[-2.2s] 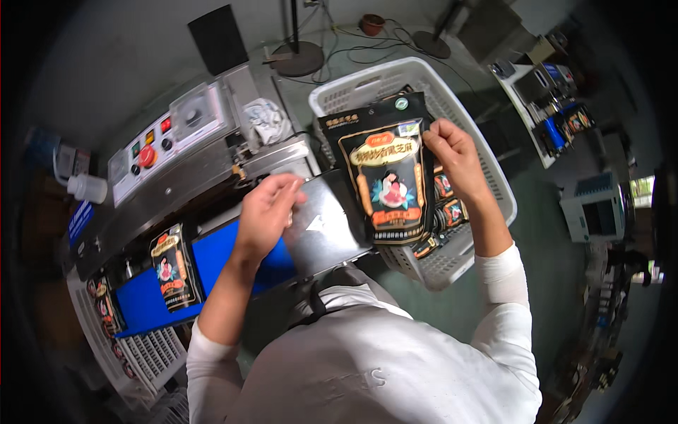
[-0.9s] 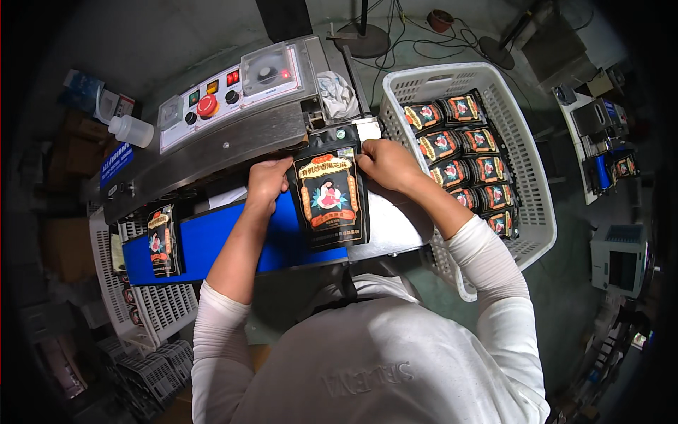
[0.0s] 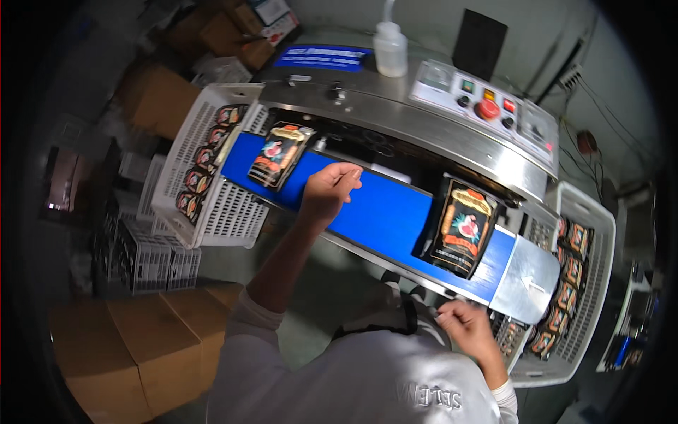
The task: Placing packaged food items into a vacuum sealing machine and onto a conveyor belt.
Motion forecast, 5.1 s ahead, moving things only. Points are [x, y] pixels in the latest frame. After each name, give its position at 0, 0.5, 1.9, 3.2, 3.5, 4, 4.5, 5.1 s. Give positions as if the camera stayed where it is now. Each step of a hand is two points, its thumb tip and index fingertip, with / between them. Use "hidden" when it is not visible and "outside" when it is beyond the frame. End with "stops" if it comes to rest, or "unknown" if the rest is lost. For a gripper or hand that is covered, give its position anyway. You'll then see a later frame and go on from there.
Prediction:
black sesame pouch: [464, 226] [464, 226] [464, 226] [464, 226] [464, 226] [353, 183] [313, 173] [187, 168]
black sesame pouch: [279, 155] [279, 155] [208, 149] [186, 206] stops
left hand: [356, 173]/[359, 173] [221, 149]/[225, 151] [187, 145]/[189, 145] [200, 199]/[193, 196] [211, 158]/[214, 157] [248, 131]/[253, 128] [232, 137]/[234, 141] [172, 174]/[173, 176]
right hand: [444, 317]/[445, 313] [349, 301]/[349, 299] [239, 211]/[243, 214] [213, 211]/[216, 211] [212, 203]/[215, 202] [262, 170]/[277, 158] [248, 157]/[269, 149] [211, 169]/[212, 163]

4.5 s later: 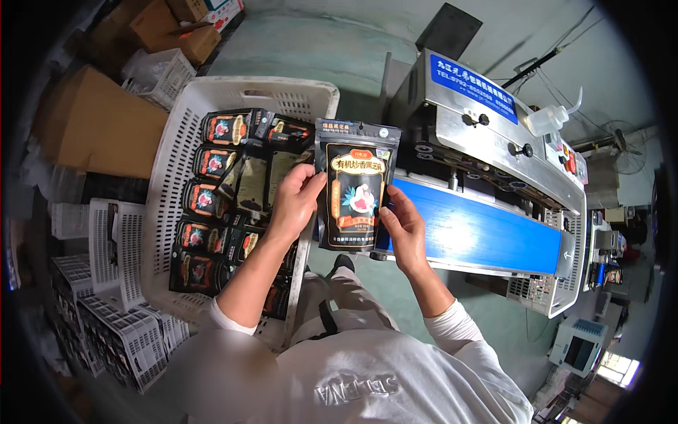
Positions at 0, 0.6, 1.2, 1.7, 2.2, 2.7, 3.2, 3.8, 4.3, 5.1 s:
black sesame pouch: [355, 188] [181, 227] [170, 235] stops
black sesame pouch: [232, 177] [232, 177] [232, 177] [232, 171] [267, 203] [318, 248] [310, 263] [313, 274] [302, 276] [252, 249]
black sesame pouch: [252, 182] [252, 182] [252, 182] [252, 182] [252, 182] [242, 178] [234, 180] [204, 189] [210, 196] [207, 196]
left hand: [323, 175]/[320, 179] [169, 244]/[172, 247] [215, 206]/[210, 205] [236, 182]/[233, 185] [293, 239]/[287, 238] [227, 162]/[221, 166] [226, 181]/[221, 184] [205, 198]/[196, 192] [215, 210]/[204, 209] [221, 243]/[226, 238]
right hand: [383, 209]/[391, 189] [313, 238]/[307, 226] [316, 268]/[312, 262] [321, 268]/[316, 262] [292, 204]/[290, 200] [352, 237]/[344, 224] [344, 249]/[335, 241] [346, 257]/[339, 253] [332, 255]/[330, 258] [288, 227]/[286, 231]

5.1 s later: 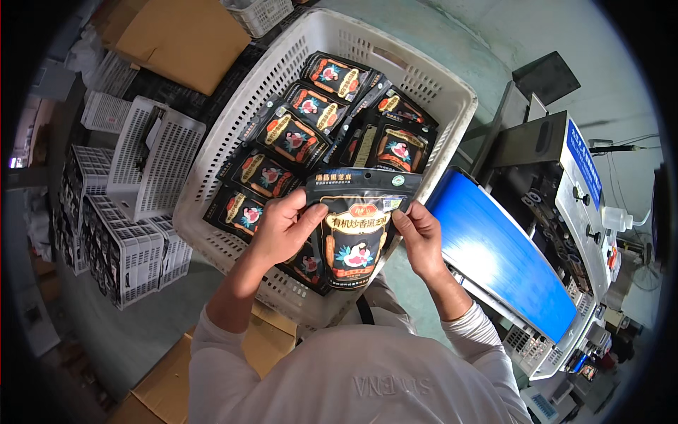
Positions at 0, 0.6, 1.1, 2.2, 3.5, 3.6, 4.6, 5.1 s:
black sesame pouch: [356, 225] [352, 235] [298, 157] [320, 101] stops
black sesame pouch: [400, 149] [400, 149] [400, 149] [402, 149] [345, 72] stops
black sesame pouch: [366, 146] [366, 146] [366, 146] [366, 146] [377, 158] [377, 158] [404, 186] [375, 186]
left hand: [322, 205]/[326, 200] [311, 197]/[317, 183] [263, 148]/[272, 161] [375, 141]/[373, 146] [352, 139]/[345, 142] [355, 146]/[345, 149] [374, 232]/[377, 228] [347, 243]/[355, 242]
right hand: [396, 214]/[392, 217] [393, 222]/[388, 223] [381, 243]/[376, 237] [385, 280]/[379, 277] [381, 280]/[376, 279] [380, 279]/[375, 278] [403, 202]/[390, 199] [390, 208]/[369, 199]

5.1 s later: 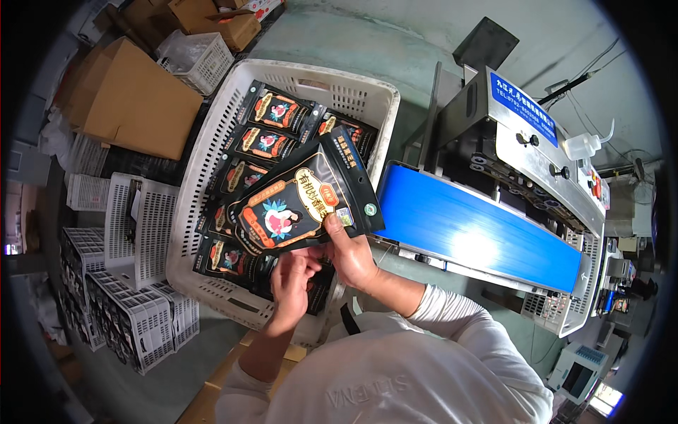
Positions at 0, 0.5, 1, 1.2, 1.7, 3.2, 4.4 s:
black sesame pouch: [302, 201] [327, 158] [347, 124] [343, 126] [342, 126] hidden hidden
left hand: [306, 258]/[314, 256] [299, 173]/[303, 171] [346, 146]/[337, 127] [350, 159]/[344, 134] [329, 215]/[324, 211] [528, 298]/[545, 283] [583, 258]/[583, 252]
right hand: [329, 217]/[315, 215] [358, 297]/[350, 284] [373, 298]/[367, 295] [375, 302]/[369, 298] [392, 301]/[386, 298] [469, 358]/[465, 357] [576, 241]/[574, 242]

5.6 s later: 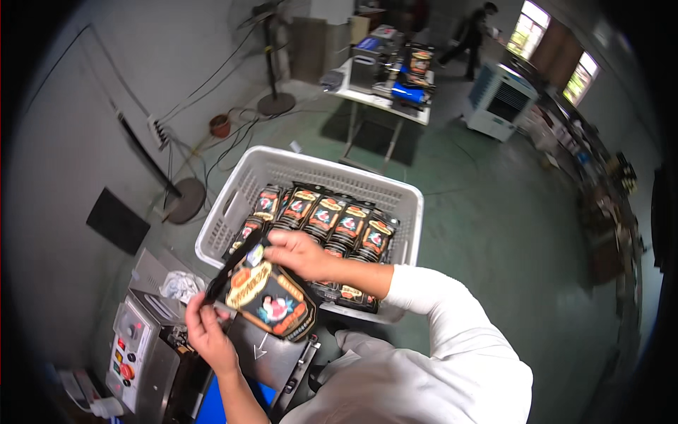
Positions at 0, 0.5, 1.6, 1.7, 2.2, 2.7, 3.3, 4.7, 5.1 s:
black sesame pouch: [265, 295] [262, 353] [231, 363] [228, 361] [227, 356] [227, 362] [223, 387] outside outside
black sesame pouch: hidden hidden [302, 206] [302, 206] [302, 206] [302, 206] [302, 206] [265, 307] [250, 344]
left hand: [206, 307]/[203, 294] [200, 353]/[209, 352] [215, 340]/[222, 343] [211, 339]/[221, 344] [206, 341]/[215, 351] [200, 352]/[209, 362] [187, 379]/[197, 389] [214, 319]/[203, 305] [207, 343]/[218, 347]
right hand: [265, 253]/[275, 259] [251, 307]/[257, 312] [242, 294]/[256, 294] [237, 296]/[251, 294] [228, 304]/[239, 299] [221, 316]/[231, 310] [208, 343]/[216, 337] [258, 251]/[252, 256] [230, 294]/[245, 296]

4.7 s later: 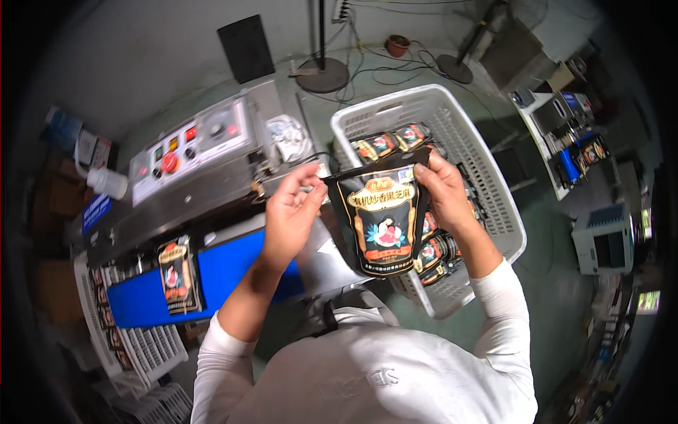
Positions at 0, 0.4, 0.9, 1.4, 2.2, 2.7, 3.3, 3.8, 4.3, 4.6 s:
black sesame pouch: [383, 217] [320, 236] [306, 225] [277, 234] [172, 280] stops
black sesame pouch: [459, 214] [459, 214] [459, 214] [459, 214] [460, 215] [457, 160] [339, 241] [314, 232] [295, 230] [280, 237]
left hand: [321, 188]/[319, 167] [275, 202]/[281, 213] [267, 198]/[265, 215] [238, 208]/[235, 225] [172, 239]/[179, 237] [266, 198]/[272, 200] [295, 196]/[301, 203] [279, 193]/[283, 204] [261, 198]/[261, 210] [245, 207]/[244, 217]
right hand: [416, 168]/[406, 166] [344, 179]/[352, 191] [326, 178]/[337, 184] [292, 190]/[305, 194] [470, 200]/[466, 206] [474, 154]/[472, 160] [374, 183]/[371, 192] [342, 181]/[348, 193] [319, 186]/[331, 190] [301, 191]/[313, 195]

